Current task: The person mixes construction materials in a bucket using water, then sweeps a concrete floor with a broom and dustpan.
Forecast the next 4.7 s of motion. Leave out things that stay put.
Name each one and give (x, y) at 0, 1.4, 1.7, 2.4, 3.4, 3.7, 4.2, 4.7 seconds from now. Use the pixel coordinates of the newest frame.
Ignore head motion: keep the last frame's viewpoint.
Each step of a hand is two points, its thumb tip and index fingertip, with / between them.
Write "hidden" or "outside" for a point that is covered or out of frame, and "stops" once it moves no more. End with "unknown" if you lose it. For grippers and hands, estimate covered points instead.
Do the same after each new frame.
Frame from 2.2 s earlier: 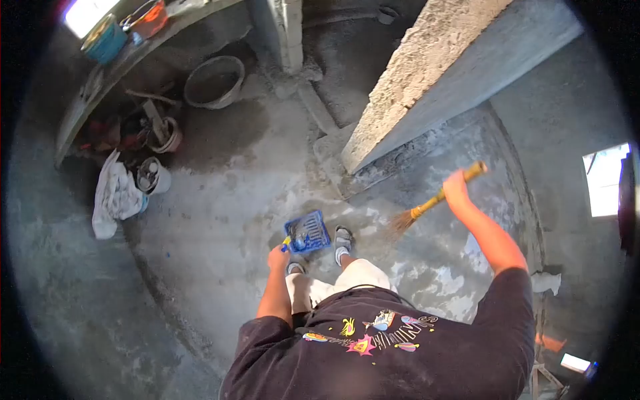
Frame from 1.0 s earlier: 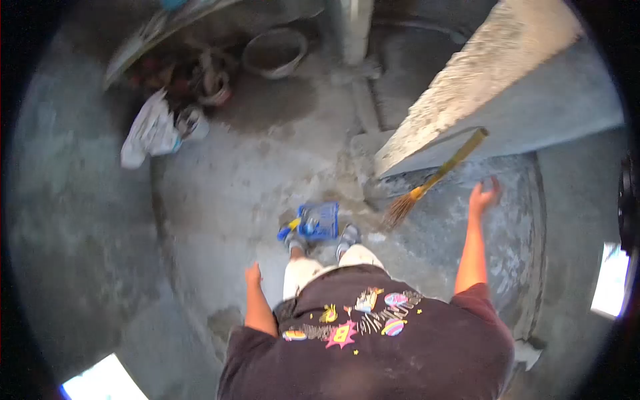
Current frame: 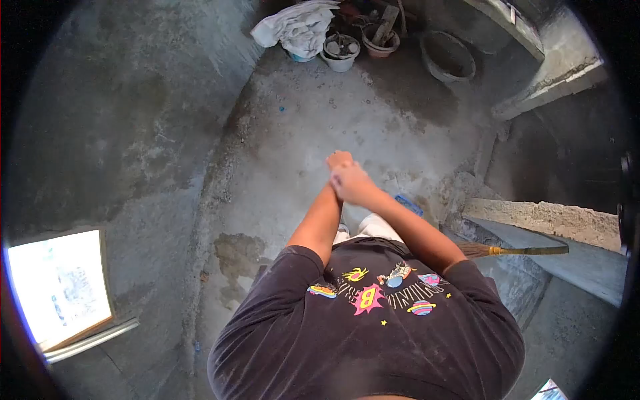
left hand: (350, 164)/(347, 163) (453, 35)/(447, 35) (449, 13)/(444, 14) outside outside outside outside outside
right hand: (333, 187)/(334, 185) (435, 5)/(437, 6) outside outside outside unknown

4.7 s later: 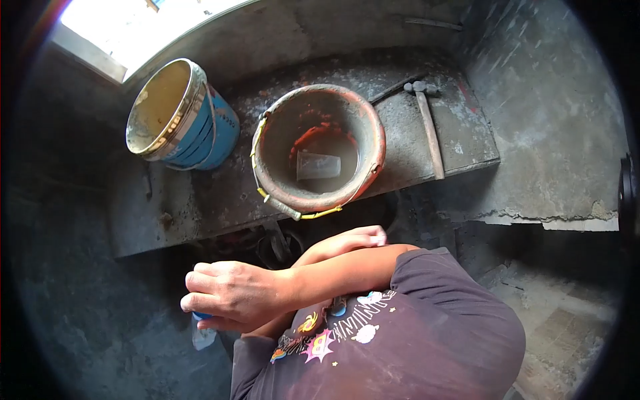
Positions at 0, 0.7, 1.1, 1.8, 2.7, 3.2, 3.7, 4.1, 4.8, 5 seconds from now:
clear plastic bottle: (204, 333) (242, 261) (254, 265) (237, 262) (233, 283) (234, 271) (249, 141) (297, 131) stops
blue bottle cap: (202, 316) (235, 253) (250, 261) (398, 164) (395, 169) stops
clear plastic cup: (318, 166) (318, 166) (318, 166) (318, 166) (311, 173) (296, 136) (339, 93) (335, 107) (340, 102) (339, 102)
left hand: (362, 237)/(364, 249) (264, 257)/(236, 242) (274, 269)/(255, 246) (257, 264)/(229, 247) (253, 281)/(229, 271) (254, 274)/(221, 258) (264, 159)/(224, 131) (316, 141)/(283, 116) stops
right hand: (206, 325)/(194, 305) (238, 267)/(231, 247) (261, 264)/(245, 249) (398, 167)/(401, 155) (320, 176)/(303, 170) (310, 143)/(314, 137) (350, 65)/(324, 45) (341, 80)/(305, 55) (311, 82)/(288, 71) (308, 79)/(286, 72)

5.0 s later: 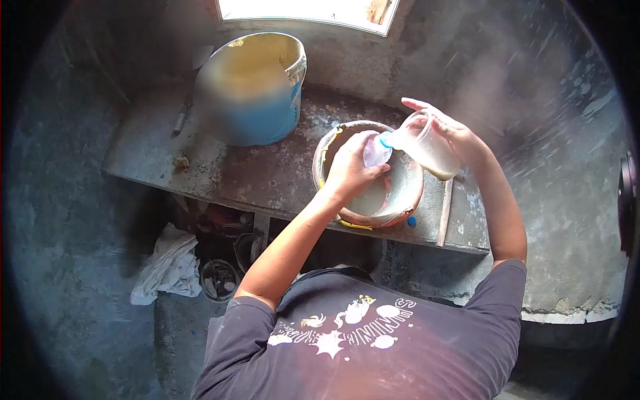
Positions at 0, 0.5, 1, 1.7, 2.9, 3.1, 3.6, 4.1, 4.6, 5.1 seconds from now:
clear plastic bottle: (376, 152) (374, 151) (376, 151) (377, 151) (383, 150) (373, 149) (371, 157) (365, 148) (350, 136) (341, 138)
clear plastic cup: (427, 146) (426, 140) (427, 138) (420, 137) (408, 133) (417, 125) (399, 168) (381, 170) (391, 179) (386, 188)
left hand: (388, 167)/(377, 137) (384, 168)/(375, 139) (386, 168)/(376, 137) (384, 167)/(377, 137) (390, 166)/(381, 136) (383, 166)/(373, 138) (383, 171)/(374, 145) (376, 157)/(374, 134) (359, 132)/(354, 110) (351, 138)/(341, 116)
right hand: (435, 121)/(407, 104) (434, 116)/(407, 100) (432, 112)/(405, 99) (429, 106)/(401, 94) (410, 107)/(389, 97) (428, 97)/(410, 86) (404, 160)/(405, 139) (400, 164)/(405, 159) (400, 173)/(402, 168) (396, 180)/(394, 177)

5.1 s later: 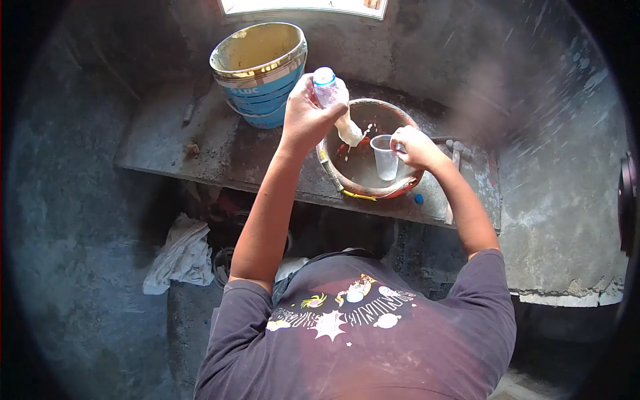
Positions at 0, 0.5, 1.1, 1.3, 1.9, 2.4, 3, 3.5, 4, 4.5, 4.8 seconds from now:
clear plastic bottle: (336, 105) (338, 113) (336, 130) (341, 141) (356, 137) (357, 124) (362, 123) stops
clear plastic cup: (386, 157) (381, 163) (379, 168) (377, 168) (379, 110) (405, 86) (408, 100) (410, 96) (416, 95) (410, 93) (403, 91)
left hand: (345, 104)/(335, 85) (347, 116)/(332, 95) (354, 138)/(332, 119) (358, 146)/(336, 131) (368, 148)/(348, 119) (374, 128)/(358, 110) (375, 135)/(369, 113) (381, 138)/(372, 116) (383, 137)/(374, 113) (380, 136)/(373, 108) (373, 137)/(366, 112)
right hand: (398, 153)/(396, 150) (397, 160)/(394, 156) (371, 162)/(373, 156) (367, 160)/(368, 156) (394, 114)/(399, 108) (439, 64)/(417, 50) (412, 72)/(381, 61) (411, 70)/(381, 62) (410, 67)/(383, 61) (401, 65)/(376, 59) (404, 61)/(382, 52)

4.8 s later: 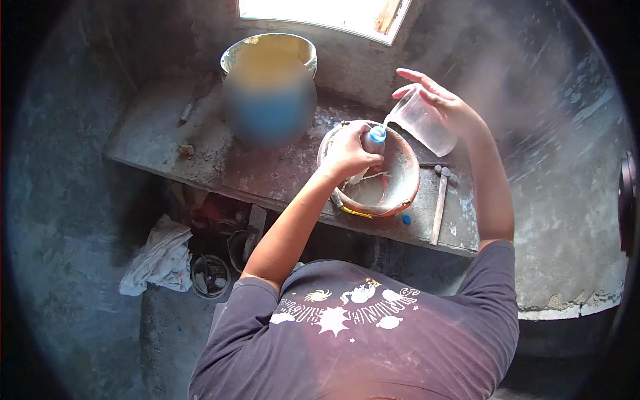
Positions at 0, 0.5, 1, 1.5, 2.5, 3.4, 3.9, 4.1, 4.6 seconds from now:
clear plastic bottle: (370, 148) (361, 149) (360, 146) (364, 137) (380, 148) (374, 150) (380, 201) (295, 327) outside
blue bottle cap: (407, 220) (407, 220) (410, 215) (449, 174) (400, 121) (391, 131) (377, 251) (234, 396) outside
clear plastic cup: (424, 122) (381, 167) (381, 167) (381, 167) (381, 167) (381, 167) hidden hidden hidden
left hand: (377, 158)/(372, 133) (373, 156)/(366, 136) (369, 151)/(361, 133) (376, 143)/(367, 122) (389, 157)/(387, 142) (381, 161)/(381, 132) (245, 188)/(242, 172) (194, 243)/(194, 237) outside
right hand: (421, 93)/(399, 81) (436, 170)/(442, 163) (400, 217)/(408, 212) (439, 179)/(447, 172) (387, 135)/(386, 124) (376, 144)/(379, 129) (403, 184)/(414, 168) (311, 323)/(328, 313) outside

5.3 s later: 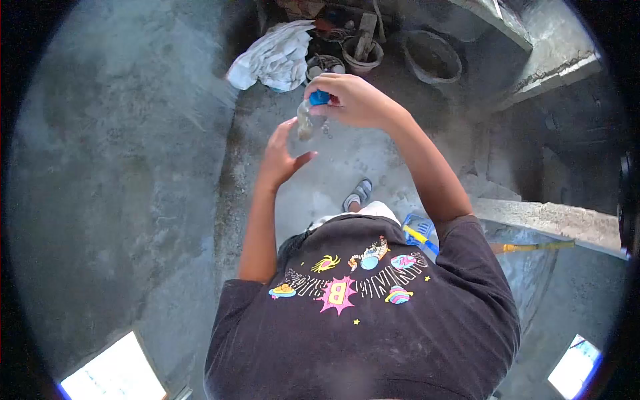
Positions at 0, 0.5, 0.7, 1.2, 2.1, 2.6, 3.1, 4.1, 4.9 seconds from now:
clear plastic bottle: (309, 115) (230, 197) (204, 210) (183, 212) (204, 273) (137, 302) (181, 319) (184, 387) outside
blue bottle cap: (319, 97) (227, 162) (184, 179) (148, 190) (188, 254) (109, 296) (153, 313) (166, 390) outside
left hand: (312, 148)/(298, 124) (245, 213)/(233, 210) (220, 220)/(212, 212) (202, 217)/(186, 207) (229, 283)/(205, 272) (155, 303)/(141, 296) (195, 323)/(184, 314) (183, 388)/(187, 383) outside
right hand: (318, 112)/(313, 98) (339, 223)/(346, 207) (379, 291)/(383, 287) (370, 327)/(370, 325) (386, 349)/(383, 349) (375, 350)/(374, 348) (355, 368)/(355, 367) (380, 372)/(379, 370) (373, 379)/(372, 378)

